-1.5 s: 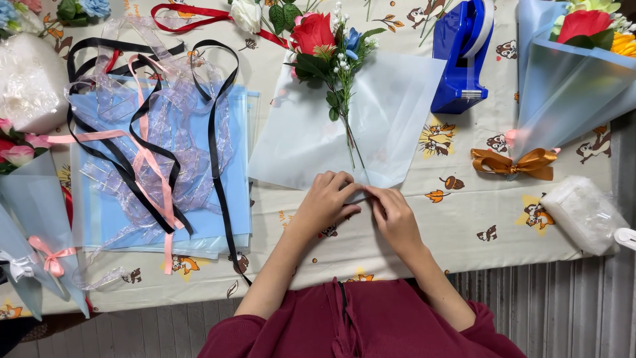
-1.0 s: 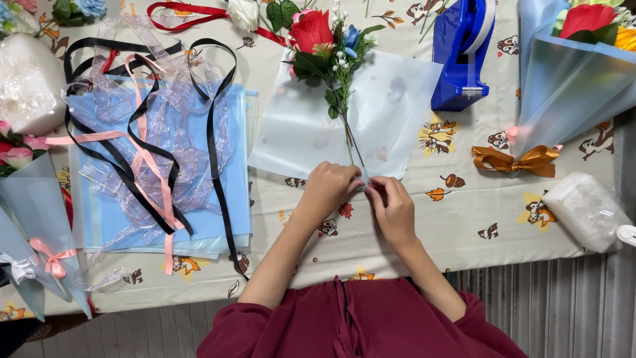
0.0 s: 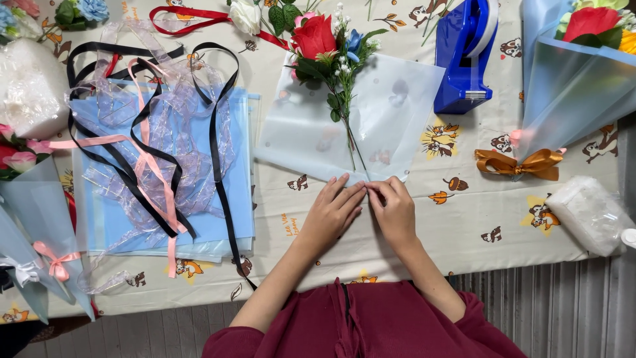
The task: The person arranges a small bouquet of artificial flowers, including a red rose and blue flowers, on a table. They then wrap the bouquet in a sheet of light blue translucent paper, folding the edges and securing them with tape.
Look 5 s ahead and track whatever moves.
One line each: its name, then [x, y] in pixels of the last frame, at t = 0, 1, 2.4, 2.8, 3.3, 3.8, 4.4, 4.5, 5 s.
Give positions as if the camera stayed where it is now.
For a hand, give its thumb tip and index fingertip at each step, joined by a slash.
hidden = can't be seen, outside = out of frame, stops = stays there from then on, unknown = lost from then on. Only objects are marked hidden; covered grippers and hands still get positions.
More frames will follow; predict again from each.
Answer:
light blue translucent wrapping sheet: [350, 121] [351, 125] [346, 127] [344, 125] [342, 124] [335, 124] [329, 128] stops
left hand: [363, 206]/[366, 188] [295, 163]/[282, 138] [366, 203]/[374, 193] [366, 202]/[375, 192] [360, 199]/[372, 182] [359, 198]/[371, 177] [354, 197]/[360, 172] [354, 197]/[360, 172] [344, 194]/[350, 174]
right hand: [372, 188]/[369, 185] [375, 193]/[365, 184] [377, 185]/[377, 180] [376, 182]/[376, 161] [379, 186]/[391, 172] [372, 190]/[381, 177] [373, 197]/[375, 192] [371, 197]/[374, 196] [364, 198]/[370, 195]

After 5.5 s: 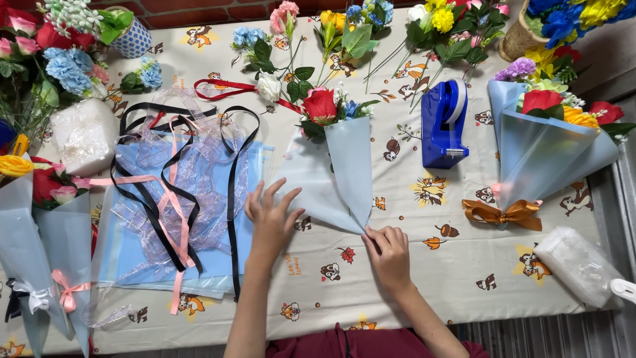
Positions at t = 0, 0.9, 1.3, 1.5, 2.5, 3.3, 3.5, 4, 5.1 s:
light blue translucent wrapping sheet: [331, 177] [341, 175] [326, 182] [331, 184] [341, 194] [343, 189] [343, 188] [344, 189] [343, 184]
left hand: [304, 209]/[299, 190] [315, 152]/[311, 154] [292, 148]/[295, 170] [281, 177]/[287, 183] [335, 206]/[330, 180] [334, 194]/[333, 171] stops
right hand: [364, 235]/[367, 233] [363, 239]/[368, 233] [363, 239]/[377, 232] [387, 237]/[393, 231] [374, 198]/[368, 183] [360, 174]/[359, 155] [360, 174]/[360, 154] [361, 174]/[360, 155] [370, 214]/[363, 207]

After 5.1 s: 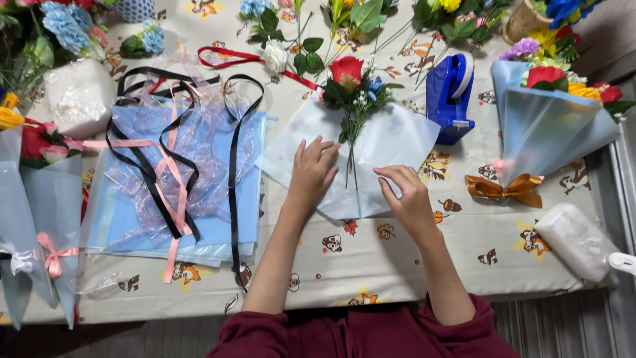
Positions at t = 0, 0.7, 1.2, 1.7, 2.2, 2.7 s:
left hand: [337, 168]/[338, 147] [346, 226]/[345, 213] [352, 208]/[348, 199] [350, 206]/[348, 201] [345, 213]/[350, 197] [325, 184]/[319, 159]
right hand: [379, 181]/[372, 173] [356, 224]/[356, 218] [360, 215]/[364, 210] [359, 215]/[359, 210] [354, 215]/[356, 204] [351, 212]/[354, 203]

